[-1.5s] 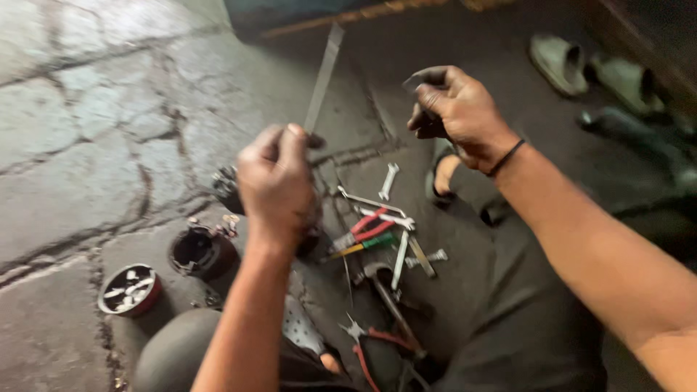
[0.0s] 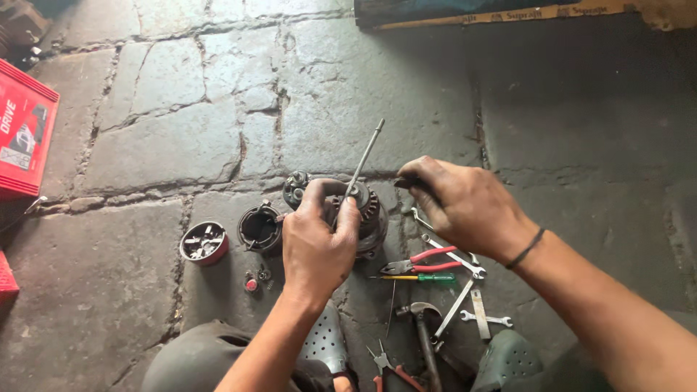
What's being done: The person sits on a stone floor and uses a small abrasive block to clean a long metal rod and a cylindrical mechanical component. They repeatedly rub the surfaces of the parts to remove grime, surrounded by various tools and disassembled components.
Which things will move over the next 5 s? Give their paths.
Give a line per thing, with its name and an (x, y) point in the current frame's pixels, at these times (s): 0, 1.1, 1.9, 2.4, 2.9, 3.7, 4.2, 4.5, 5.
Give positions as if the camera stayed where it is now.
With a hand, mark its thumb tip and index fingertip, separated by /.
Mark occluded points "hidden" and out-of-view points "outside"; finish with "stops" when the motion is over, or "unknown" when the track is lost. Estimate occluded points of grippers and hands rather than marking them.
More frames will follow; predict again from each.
small dark abrasive block: (405, 183) (373, 143) (377, 126) (348, 171) (373, 128) (363, 145) (360, 130) (357, 138) (361, 149)
left hand: (350, 198)/(342, 193) (345, 193)/(338, 190) (346, 191)/(337, 195) (345, 188)/(337, 194) (341, 184)/(335, 195) (345, 184)/(338, 198) (344, 184)/(332, 190) (345, 187)/(333, 199) (349, 191)/(339, 193)
right hand: (412, 191)/(405, 171) (374, 149)/(378, 137) (374, 128)/(372, 124) (350, 174)/(347, 165) (370, 127)/(371, 125) (361, 147)/(362, 140) (360, 132)/(362, 128) (361, 138)/(357, 135) (357, 151)/(356, 147)

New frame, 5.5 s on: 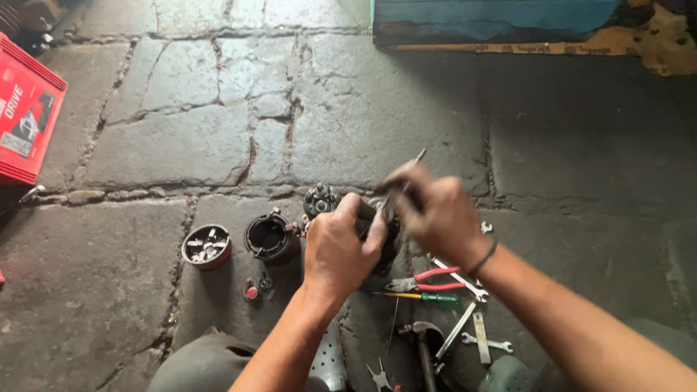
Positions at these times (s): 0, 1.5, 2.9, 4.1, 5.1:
small dark abrasive block: (394, 186) (415, 157) (405, 167) (408, 167) (412, 156)
right hand: (392, 191)/(392, 183) (414, 157)/(417, 151) (406, 170)/(403, 166) (409, 166)/(413, 163) (409, 162)/(418, 158)

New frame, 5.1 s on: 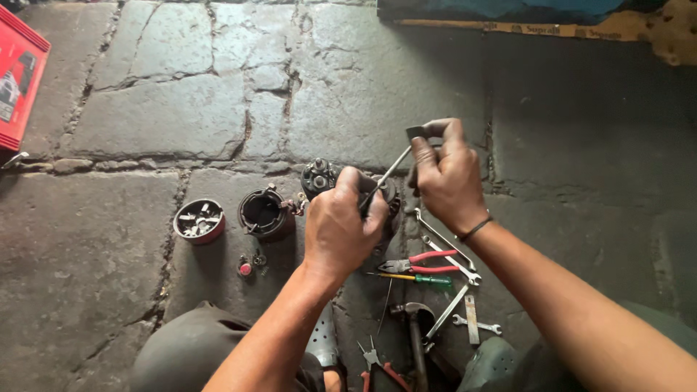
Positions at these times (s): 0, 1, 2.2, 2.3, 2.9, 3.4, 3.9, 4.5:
small dark abrasive block: (417, 134) (409, 142) (381, 177) (401, 147) (380, 178) (412, 141) (392, 177) (410, 149)
right hand: (414, 140)/(423, 136) (410, 142)/(416, 142) (385, 178)/(389, 172) (403, 148)/(409, 148) (385, 181)/(390, 177) (413, 140)/(420, 140) (394, 176)/(399, 172) (414, 150)/(415, 147)

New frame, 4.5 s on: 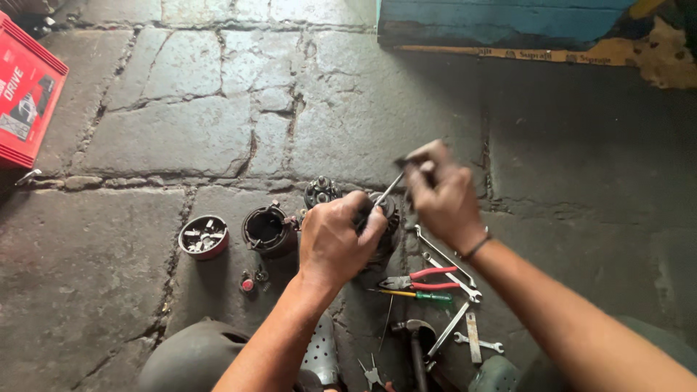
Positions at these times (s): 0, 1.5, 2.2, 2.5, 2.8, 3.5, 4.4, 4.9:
small dark abrasive block: (406, 164) (383, 197) (387, 192) (399, 174) (405, 164) (404, 163) (399, 167) (397, 171)
right hand: (411, 165)/(411, 163) (383, 200)/(386, 191) (387, 194)/(390, 188) (401, 172)/(403, 173) (411, 157)/(416, 162) (406, 159)/(413, 162) (400, 164)/(405, 164) (398, 169)/(405, 169)

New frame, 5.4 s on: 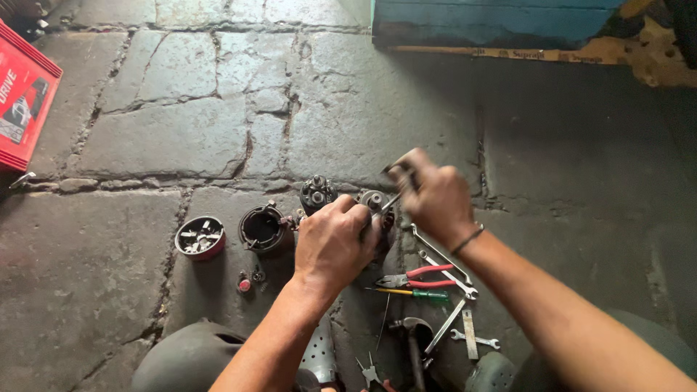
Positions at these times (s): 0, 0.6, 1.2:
long thin metal rod: (392, 201) (400, 169) (500, 222)
small dark abrasive block: (395, 170) (470, 142) (437, 171)
left hand: (379, 219)/(362, 225) (385, 194)/(373, 209) (466, 248)/(456, 244)
right hand: (393, 170)/(400, 171) (481, 121)/(464, 132) (446, 163)/(436, 171)

